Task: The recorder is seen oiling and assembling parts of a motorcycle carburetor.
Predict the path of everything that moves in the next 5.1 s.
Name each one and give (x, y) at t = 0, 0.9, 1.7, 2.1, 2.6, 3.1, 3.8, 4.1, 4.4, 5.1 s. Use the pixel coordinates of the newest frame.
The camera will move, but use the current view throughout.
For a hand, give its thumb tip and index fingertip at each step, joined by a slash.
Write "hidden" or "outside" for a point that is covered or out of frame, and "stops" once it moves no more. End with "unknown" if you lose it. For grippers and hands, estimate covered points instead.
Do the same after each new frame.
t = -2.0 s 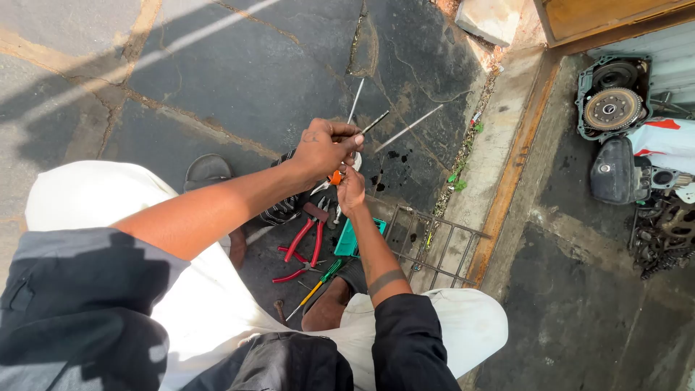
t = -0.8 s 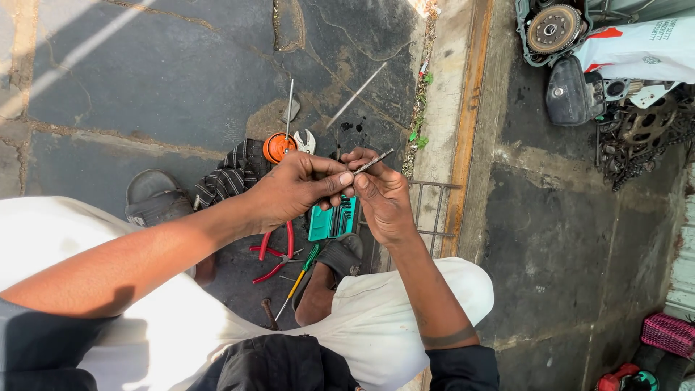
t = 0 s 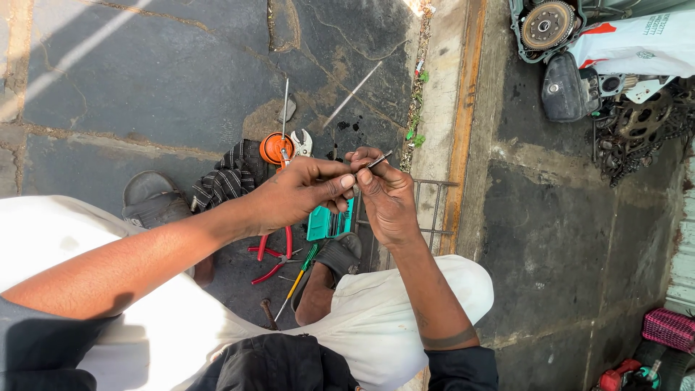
thin dark metal rod with a bent end: (363, 169) (358, 173) (357, 171) (364, 168) (370, 172) (375, 176) (375, 169) (372, 171) (369, 167) (370, 165)
left hand: (350, 183)/(366, 181) (352, 188)/(359, 178) (351, 185)/(350, 165) (347, 179)/(355, 167) (353, 185)/(365, 175) (352, 206)/(348, 197) (354, 206)/(350, 199) (356, 207)/(350, 200) (355, 213)/(344, 210) (356, 214)/(338, 207)
right hand: (365, 178)/(357, 170) (386, 162)/(375, 153) (369, 176)/(370, 162) (364, 178)/(366, 166) (363, 186)/(361, 169) (358, 186)/(359, 172) (360, 184)/(360, 170) (361, 182)/(358, 171) (361, 182)/(358, 166) (370, 181)/(364, 168)

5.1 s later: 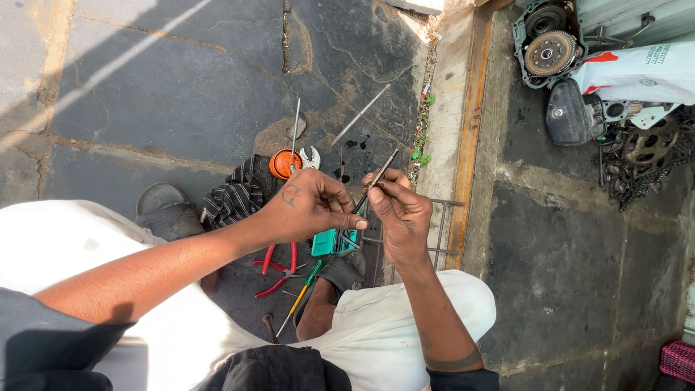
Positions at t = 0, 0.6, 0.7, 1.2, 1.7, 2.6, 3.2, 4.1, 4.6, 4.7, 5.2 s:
thin dark metal rod with a bent end: (375, 181) (377, 180) (382, 184) (382, 190) (382, 196) (380, 193) (378, 193) (384, 197) (377, 192) (382, 190) (381, 199)
left hand: (361, 228)/(343, 222) (365, 223)/(356, 218) (363, 228)/(351, 221) (363, 226)/(366, 218) (362, 231)/(360, 218) (360, 229)/(349, 221) (360, 232)/(352, 221) (361, 225)/(359, 214) (360, 220)/(355, 211) (362, 219)/(364, 212) (359, 233)/(355, 218)
right hand: (375, 196)/(369, 184) (380, 193)/(370, 182) (373, 196)/(366, 185) (381, 196)/(374, 185) (393, 193)/(386, 183) (370, 203)/(366, 192) (368, 205)/(365, 194) (409, 188)/(398, 180) (367, 206)/(366, 190) (370, 204)/(368, 192) (366, 213)/(364, 200)

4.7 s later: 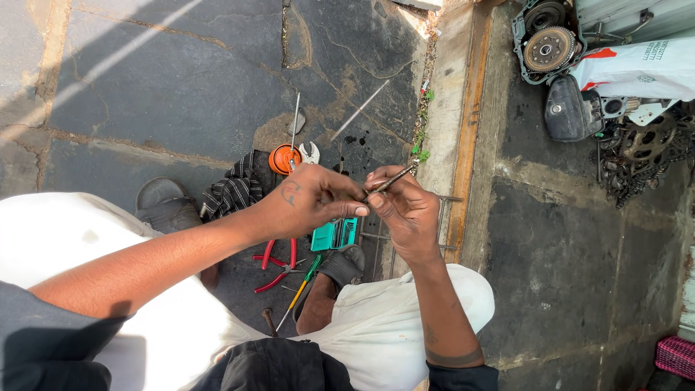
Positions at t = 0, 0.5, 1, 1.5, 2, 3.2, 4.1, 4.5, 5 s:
left hand: (364, 214)/(366, 207) (361, 227)/(357, 213) (363, 234)/(350, 219) (362, 231)/(352, 216) (363, 212)/(372, 203) (364, 217)/(362, 209) (364, 225)/(352, 211) (366, 218)/(368, 207) (367, 208)/(379, 210)
right hand: (372, 200)/(370, 187) (368, 208)/(367, 195) (370, 208)/(369, 194) (406, 190)/(393, 183) (433, 181)/(412, 172) (371, 202)/(369, 191) (384, 195)/(384, 183) (414, 185)/(410, 175) (379, 197)/(372, 180)

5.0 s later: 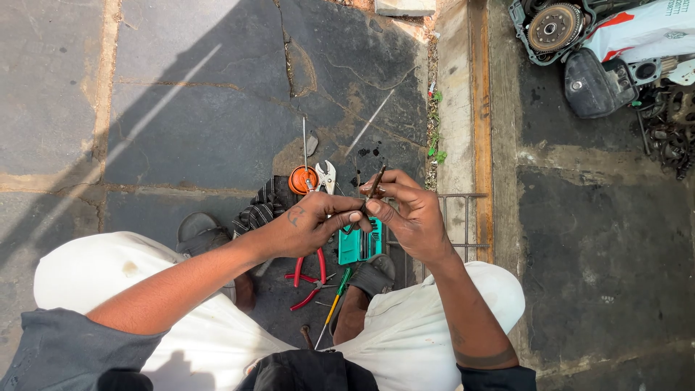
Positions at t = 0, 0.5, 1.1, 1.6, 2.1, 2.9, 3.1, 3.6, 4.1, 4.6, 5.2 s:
thin dark metal rod with a bent end: (370, 193) (368, 194) (369, 199) (360, 179) (342, 175) (347, 155) (349, 162) (367, 177) (414, 163) (411, 153) (405, 149)
black striped rag: (258, 207) (258, 207) (258, 207) (258, 207) (292, 224) (313, 247) (300, 243) (293, 244) (296, 225) (300, 231) (322, 266)
left hand: (360, 218)/(375, 218) (361, 228)/(360, 222) (360, 231)/(353, 223) (355, 206)/(362, 193) (341, 196)/(348, 181) (346, 178)/(350, 171) (349, 183)/(352, 176) (366, 198)/(372, 189) (285, 232)/(283, 222) (330, 277)/(322, 254) (323, 286)/(320, 281)
right hand: (370, 206)/(363, 191) (362, 212)/(358, 197) (370, 209)/(367, 196) (315, 206)/(310, 202) (283, 247)/(279, 234) (334, 264)/(347, 258) (338, 271)/(323, 245) (361, 213)/(351, 209) (389, 202)/(380, 193) (387, 196)/(378, 186) (382, 193)/(373, 185)

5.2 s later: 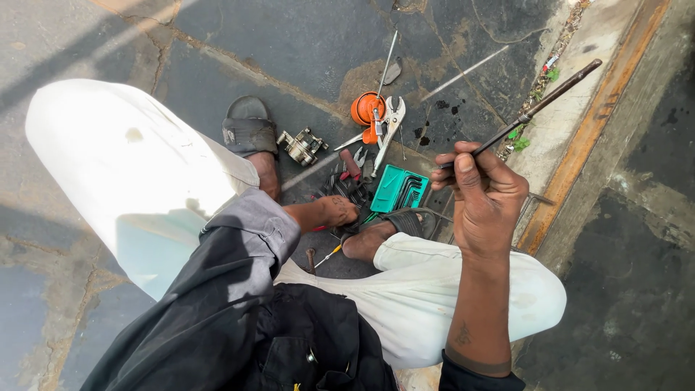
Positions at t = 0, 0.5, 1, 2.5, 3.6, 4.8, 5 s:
thin dark metal rod with a bent end: (520, 121) (503, 119) (496, 120) (481, 160) (516, 181) (504, 180) (494, 180)
black striped rag: (350, 206) (334, 219) stops
cast metal carburetor body: (302, 147) (302, 147) (298, 137) (172, 180) (318, 200) (305, 182) (299, 183)
left hand: (342, 224)/(341, 219) (328, 145)/(289, 118) (328, 139)/(273, 136) (350, 160)/(381, 47) (364, 237)/(415, 130) (372, 205)/(402, 137) (377, 204)/(391, 137)
right hand: (462, 160)/(457, 147) (451, 158)/(447, 144) (449, 161)/(446, 148) (440, 193)/(436, 178) (451, 201)/(445, 186) (440, 209)/(435, 196) (433, 208)/(426, 195)

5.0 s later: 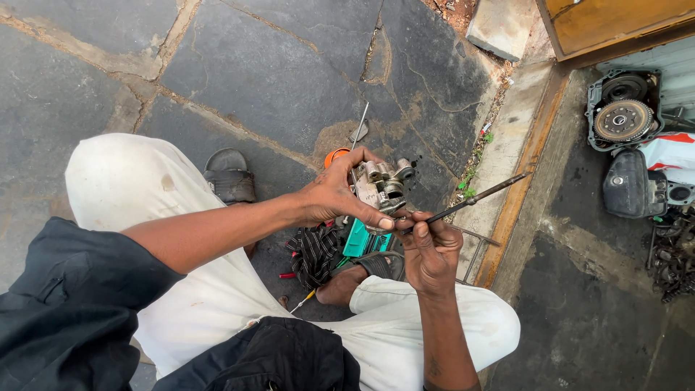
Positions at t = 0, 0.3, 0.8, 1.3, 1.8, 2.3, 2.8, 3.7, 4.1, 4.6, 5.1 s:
thin dark metal rod with a bent end: (467, 202) (466, 200) (449, 208) (460, 223) (456, 204) (456, 206) (452, 194) (391, 156) (395, 155) (389, 135) (385, 126)
cast metal carburetor body: (380, 189) (381, 190) (377, 182) (377, 184) (383, 185) (383, 183) (374, 173) (374, 211) (370, 208) (370, 191) (375, 185)
left hand: (383, 222)/(385, 170) (383, 223)/(380, 168) (389, 213)/(380, 157) (386, 187)/(381, 156) (375, 154)/(382, 161) (386, 208)/(382, 148) (376, 214)/(385, 171) (359, 257)/(407, 196) (356, 243)/(395, 195) (355, 215)/(391, 174) (366, 208)/(392, 164)
right hand: (420, 227)/(415, 216) (422, 227)/(415, 217) (408, 234)/(402, 221) (416, 245)/(411, 234) (415, 227)/(413, 217) (415, 229)/(413, 217) (418, 220)/(415, 205) (384, 207)/(382, 185) (374, 200)/(379, 177) (400, 150)/(398, 147) (361, 127)/(375, 130)

